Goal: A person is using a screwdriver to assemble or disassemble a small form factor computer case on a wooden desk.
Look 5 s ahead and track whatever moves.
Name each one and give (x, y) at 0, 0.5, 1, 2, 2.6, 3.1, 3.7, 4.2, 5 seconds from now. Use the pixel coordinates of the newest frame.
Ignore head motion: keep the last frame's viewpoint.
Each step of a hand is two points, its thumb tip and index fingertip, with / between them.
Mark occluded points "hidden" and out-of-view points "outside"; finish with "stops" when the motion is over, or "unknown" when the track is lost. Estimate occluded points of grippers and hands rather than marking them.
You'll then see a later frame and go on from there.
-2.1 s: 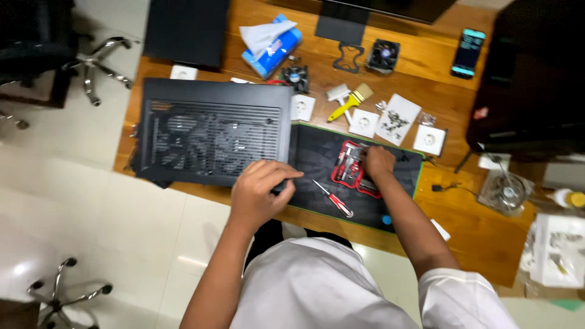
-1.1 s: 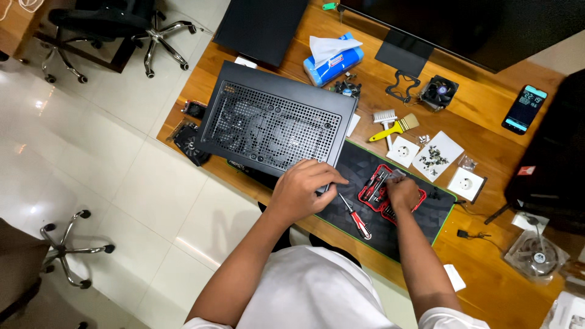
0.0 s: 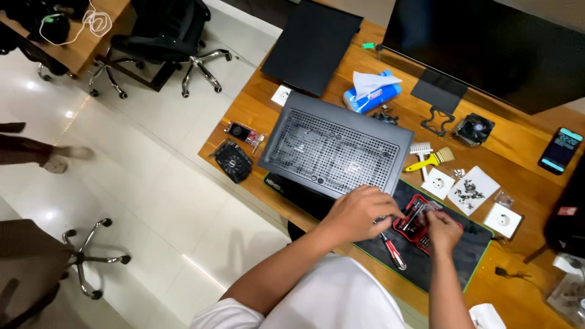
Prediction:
red and white handled screwdriver: (390, 249) (390, 249) (390, 249) (390, 249) (390, 249) (390, 249) (390, 249) (390, 245) (436, 257)
left hand: (392, 216)/(397, 216) (385, 219)/(387, 221) (382, 220)/(384, 221) (382, 220)/(383, 221) (381, 220)/(386, 220) (381, 221)/(384, 221) (380, 221)/(384, 221) (384, 222)/(386, 223) (312, 205)/(317, 205)
right hand: (423, 211)/(427, 211) (412, 159)/(415, 150) (388, 155)/(382, 144) (388, 157)/(391, 154) (387, 156)/(388, 154) (381, 149)/(385, 153) (393, 149)/(404, 163) (389, 248)/(397, 240) (429, 265)/(433, 249)

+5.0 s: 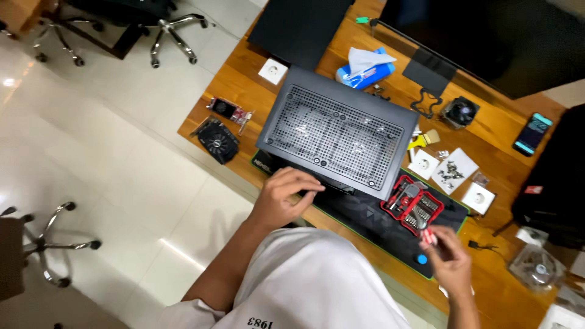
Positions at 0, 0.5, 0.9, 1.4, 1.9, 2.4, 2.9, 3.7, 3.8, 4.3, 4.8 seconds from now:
red and white handled screwdriver: (428, 236) (449, 157) (436, 151) (430, 137) (391, 132) (419, 129) (424, 131) (417, 128) (418, 126) stops
left hand: (319, 189)/(325, 189) (377, 144)/(389, 129) (378, 136)/(386, 132) (384, 139)/(390, 135) (395, 140)/(398, 128) (419, 137)/(415, 130) (426, 136)/(421, 127) (406, 128)/(409, 128) (406, 127)/(407, 130) (415, 124)/(419, 126) (412, 134)/(408, 128)
right hand: (422, 244)/(426, 228) (469, 165)/(471, 150) (461, 159)/(460, 143) (447, 143)/(451, 125) (389, 115)/(415, 107) (429, 135)/(420, 117) (425, 106)/(447, 112) (414, 124)/(422, 99) (412, 126)/(427, 98) (417, 124)/(439, 111) (417, 119)/(438, 129)

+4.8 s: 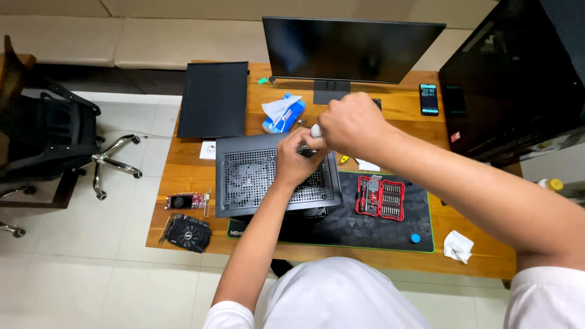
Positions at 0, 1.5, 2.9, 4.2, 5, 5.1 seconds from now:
red and white handled screwdriver: (315, 134) (313, 150) (315, 150) (323, 142) (321, 143) (312, 146)
left hand: (326, 144)/(320, 141) (289, 139)/(292, 121) (290, 141)/(302, 130) (290, 144)/(306, 133) stops
right hand: (320, 132)/(338, 132) (321, 140)/(332, 134) (332, 144)/(340, 143) (320, 139)/(342, 133) (321, 143)/(331, 124) (321, 139)/(323, 129)

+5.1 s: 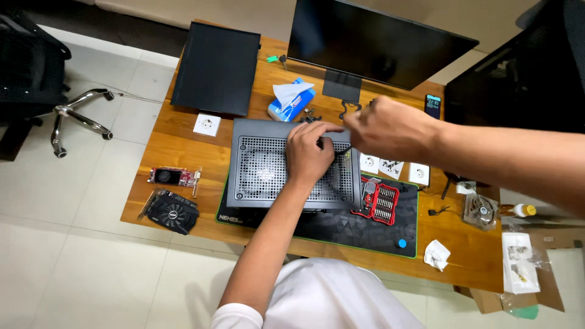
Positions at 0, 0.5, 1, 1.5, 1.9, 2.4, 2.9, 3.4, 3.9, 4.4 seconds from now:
left hand: (322, 139)/(343, 132) (324, 139)/(344, 133) (326, 141)/(345, 135) (325, 140)/(344, 133) (324, 141)/(343, 136) (323, 139)/(342, 134) (293, 207)/(285, 230) (292, 209)/(292, 218) (288, 184)/(306, 185) (282, 173)/(301, 162)
right hand: (365, 140)/(368, 131) (355, 142)/(362, 123) (357, 128)/(373, 140) (367, 135)/(378, 136) (357, 150)/(361, 144) (358, 141)/(368, 139) (350, 144)/(365, 137) (369, 136)/(387, 136) (367, 145)/(378, 144) (357, 144)/(376, 138)

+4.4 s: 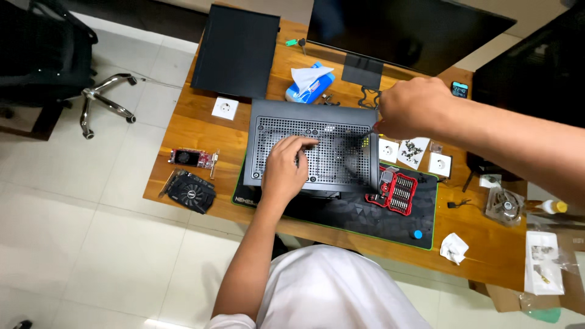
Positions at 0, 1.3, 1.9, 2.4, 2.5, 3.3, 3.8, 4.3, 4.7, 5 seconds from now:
red and white handled screwdriver: (375, 130) (315, 166) (309, 172) (313, 171) (314, 171) (321, 168) (330, 173) (322, 170) (321, 172) (326, 166)
left hand: (298, 155)/(318, 144) (309, 177)/(315, 172) (307, 177)/(312, 173) (305, 178)/(307, 174) (303, 177)/(307, 174) (319, 174)/(321, 164) (329, 171)/(328, 165) (327, 174)/(329, 180) (338, 189)/(330, 169) (326, 173)/(328, 173)
right hand: (376, 126)/(397, 121) (328, 165)/(316, 156) (320, 163)/(307, 157) (319, 169)/(307, 164) (319, 172)/(308, 166) (333, 165)/(341, 162) (341, 178)/(334, 160) (318, 178)/(348, 165) (327, 172)/(341, 167) (329, 175)/(356, 167)

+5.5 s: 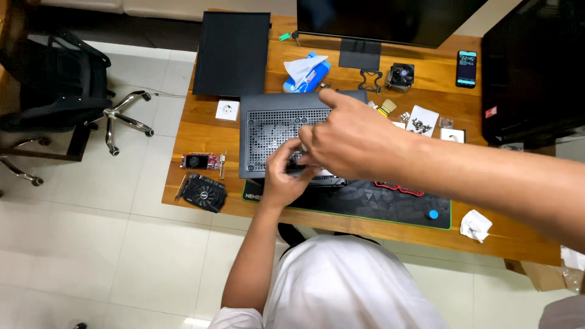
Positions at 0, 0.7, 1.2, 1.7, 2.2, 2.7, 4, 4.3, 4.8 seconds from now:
dark gray computer case with mesh panel: (305, 136) (304, 139) (304, 138) (303, 137) (297, 137) (290, 138) (289, 137) (299, 135) (313, 138)
red and white handled screwdriver: (304, 152) (306, 158) (305, 161) (304, 162) (304, 163) (298, 166) (309, 160) (361, 171) (390, 246)
left hand: (323, 167)/(311, 142) (322, 162)/(321, 146) (300, 152)/(309, 151) (315, 161)/(315, 160) (295, 146)/(309, 138) (280, 141)/(287, 122) (292, 149)/(302, 129) (308, 158)/(311, 135) (315, 156)/(310, 132)
right hand: (313, 148)/(331, 148) (309, 159)/(326, 145) (308, 174)/(334, 159) (306, 164)/(331, 157) (325, 152)/(329, 152) (317, 161)/(326, 156) (314, 164)/(331, 154) (354, 187)/(362, 172) (390, 255)/(390, 247)

